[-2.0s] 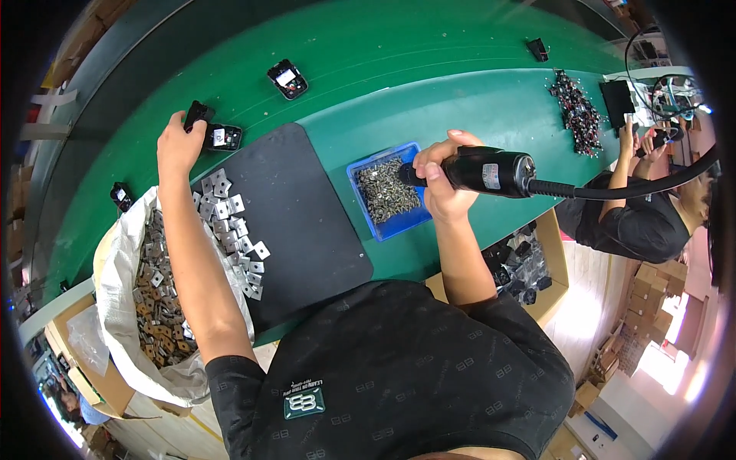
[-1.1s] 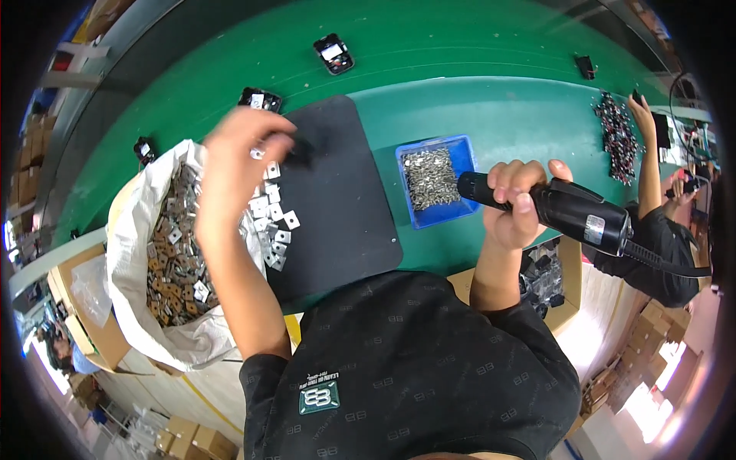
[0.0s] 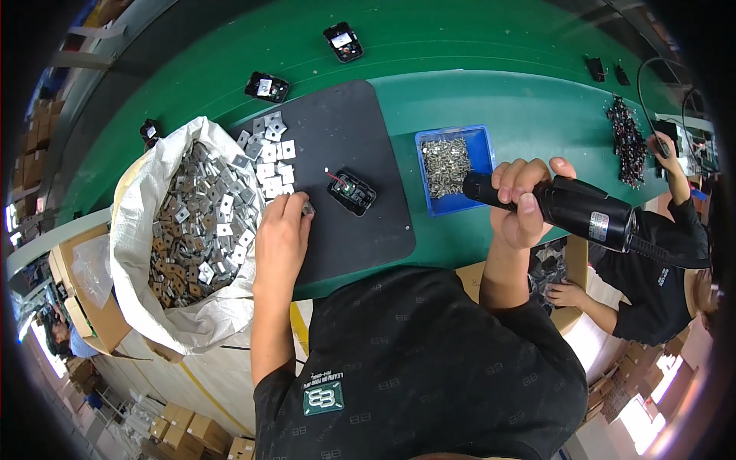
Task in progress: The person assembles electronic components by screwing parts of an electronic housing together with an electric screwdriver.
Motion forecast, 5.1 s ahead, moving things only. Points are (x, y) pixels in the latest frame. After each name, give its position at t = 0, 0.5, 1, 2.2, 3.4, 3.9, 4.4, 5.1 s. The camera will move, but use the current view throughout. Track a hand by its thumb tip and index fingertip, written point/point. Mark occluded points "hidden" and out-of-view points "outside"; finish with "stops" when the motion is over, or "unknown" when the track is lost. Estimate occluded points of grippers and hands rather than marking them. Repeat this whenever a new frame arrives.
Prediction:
black electric screwdriver: (558, 205) (560, 208) hidden (563, 224) hidden (484, 239) (469, 227) (495, 219)
black electronic housing: (351, 191) (351, 191) (359, 199) (357, 219) (360, 215) (363, 222) (370, 214) (368, 196)
small square metal plate: (307, 209) (339, 201) (354, 206) (360, 222) (358, 214) (365, 219) (369, 210) (365, 193)
small silver screw: hidden hidden hidden hidden (383, 243) (351, 224) hidden hidden
left hand: (305, 214)/(304, 198) (339, 209)/(333, 199) (346, 210)/(340, 200) (357, 226)/(356, 197) (384, 244)/(382, 231) (365, 252)/(355, 188) (375, 240)/(367, 187) (374, 220)/(364, 169)

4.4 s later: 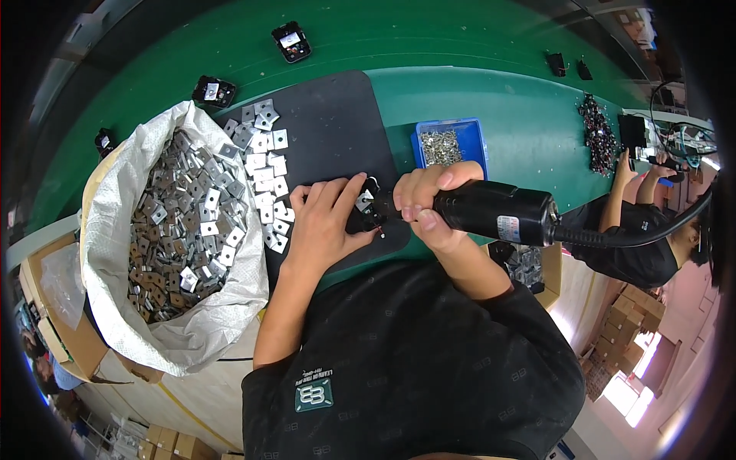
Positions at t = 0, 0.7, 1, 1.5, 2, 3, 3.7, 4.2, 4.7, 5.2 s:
black electric screwdriver: (477, 210) (506, 201) (514, 131) (387, 94) (381, 102) stops
black electronic housing: (365, 207) (363, 188) (358, 61) (367, 56) (367, 56) (367, 56) (367, 56) (367, 56) hidden hidden
small square metal plate: (365, 202) (361, 184) (354, 54) hidden hidden hidden hidden hidden hidden hidden
bunch of clear plastic bags: hidden hidden hidden hidden (516, 274) (509, 266) (506, 258) (525, 258) (495, 274) (509, 263)
left hand: (368, 233)/(362, 179) (368, 213)/(361, 160) (360, 83)/(344, 30) (386, 66)/(370, 52) (318, 122)/(307, 118) unknown
right hand: (412, 212)/(444, 181) (447, 208)/(485, 153) (483, 145)/(504, 107) (484, 218)/(499, 202) (510, 278)/(520, 279) (517, 263)/(515, 262) (526, 262)/(522, 263) (537, 266)/(534, 262) (495, 281)/(497, 281) (515, 275)/(509, 275)

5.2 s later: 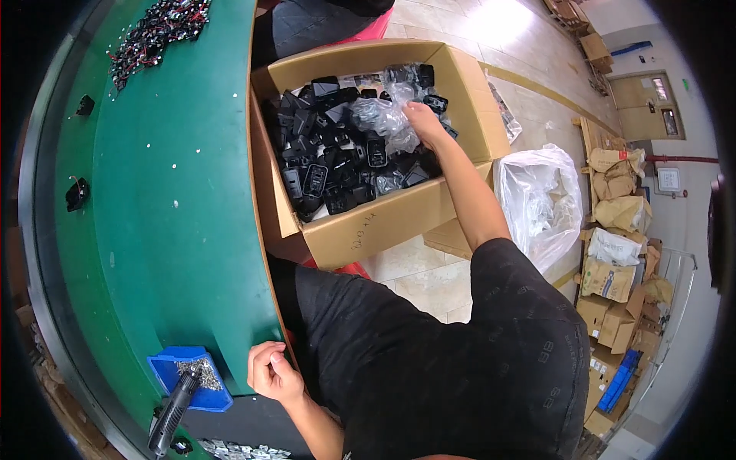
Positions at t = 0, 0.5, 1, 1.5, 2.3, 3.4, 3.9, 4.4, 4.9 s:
bunch of clear plastic bags: (382, 118) (401, 141) (400, 116) (387, 181) (433, 175) (393, 134) (407, 142) (410, 134) (416, 112)
right hand: (399, 113)/(400, 117) (410, 149)/(410, 149) (400, 105)/(406, 103) (390, 188)/(397, 182) (429, 176)/(433, 172) (393, 134)/(402, 129) (412, 133)/(410, 120) (407, 130)/(413, 123) (415, 103)/(418, 92)

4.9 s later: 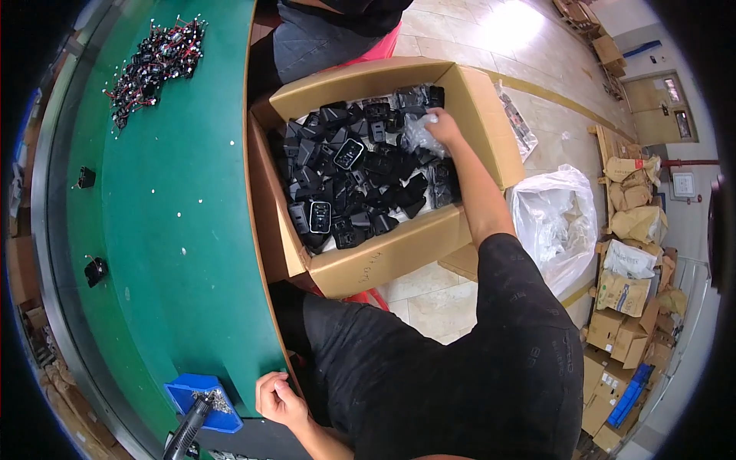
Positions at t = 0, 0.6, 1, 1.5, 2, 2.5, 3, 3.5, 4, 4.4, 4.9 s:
bunch of clear plastic bags: (421, 135) (408, 118) (398, 128) (387, 132) (404, 111) (385, 162) (377, 119) (411, 121) (419, 123) (401, 139) (408, 196)
right hand: (420, 125)/(423, 112) (412, 107)/(421, 110) (406, 111)/(403, 108) (398, 116)/(394, 112) (410, 105)/(417, 97) (396, 149)/(390, 137) (386, 107)/(384, 103) (422, 120)/(430, 118) (429, 115)/(435, 112) (409, 129)/(413, 124) (408, 186)/(394, 163)

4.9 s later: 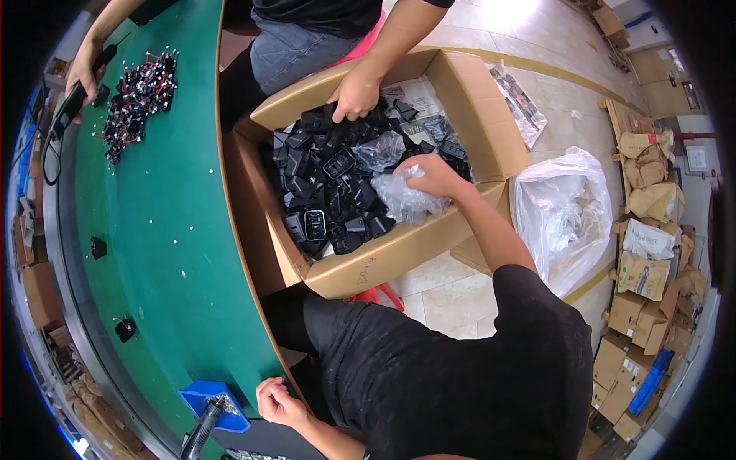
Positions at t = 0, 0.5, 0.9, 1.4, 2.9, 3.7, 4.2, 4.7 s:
bunch of clear plastic bags: (406, 195) (370, 174) (381, 128) (417, 112) (443, 98) (432, 124) (461, 177) (444, 193)
right hand: (406, 185)/(389, 163) (368, 158)/(365, 154) (393, 122)/(400, 110) (421, 99)/(431, 94) (441, 82)/(443, 70) (428, 108)/(431, 108) (451, 167)/(454, 164) (432, 194)/(428, 184)

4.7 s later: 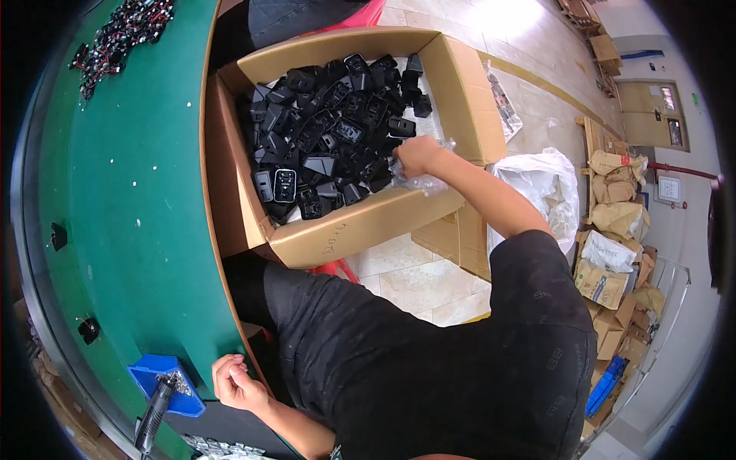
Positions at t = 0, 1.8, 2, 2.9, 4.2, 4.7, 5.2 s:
bunch of clear plastic bags: (421, 172) (387, 124) (429, 99) (452, 139) (314, 346) hidden hidden
left hand: (231, 363)/(237, 361) (233, 362)/(240, 362) (233, 362)/(239, 361) (233, 362)/(239, 358) (298, 384)/(316, 332) (377, 330)/(376, 312) (382, 316)/(376, 306)
right hand: (409, 172)/(406, 161) (390, 97)/(392, 97) (435, 77)/(434, 80) (443, 120)/(450, 112) (332, 359)/(310, 347) (503, 200)/(515, 192) (408, 131)/(411, 108)

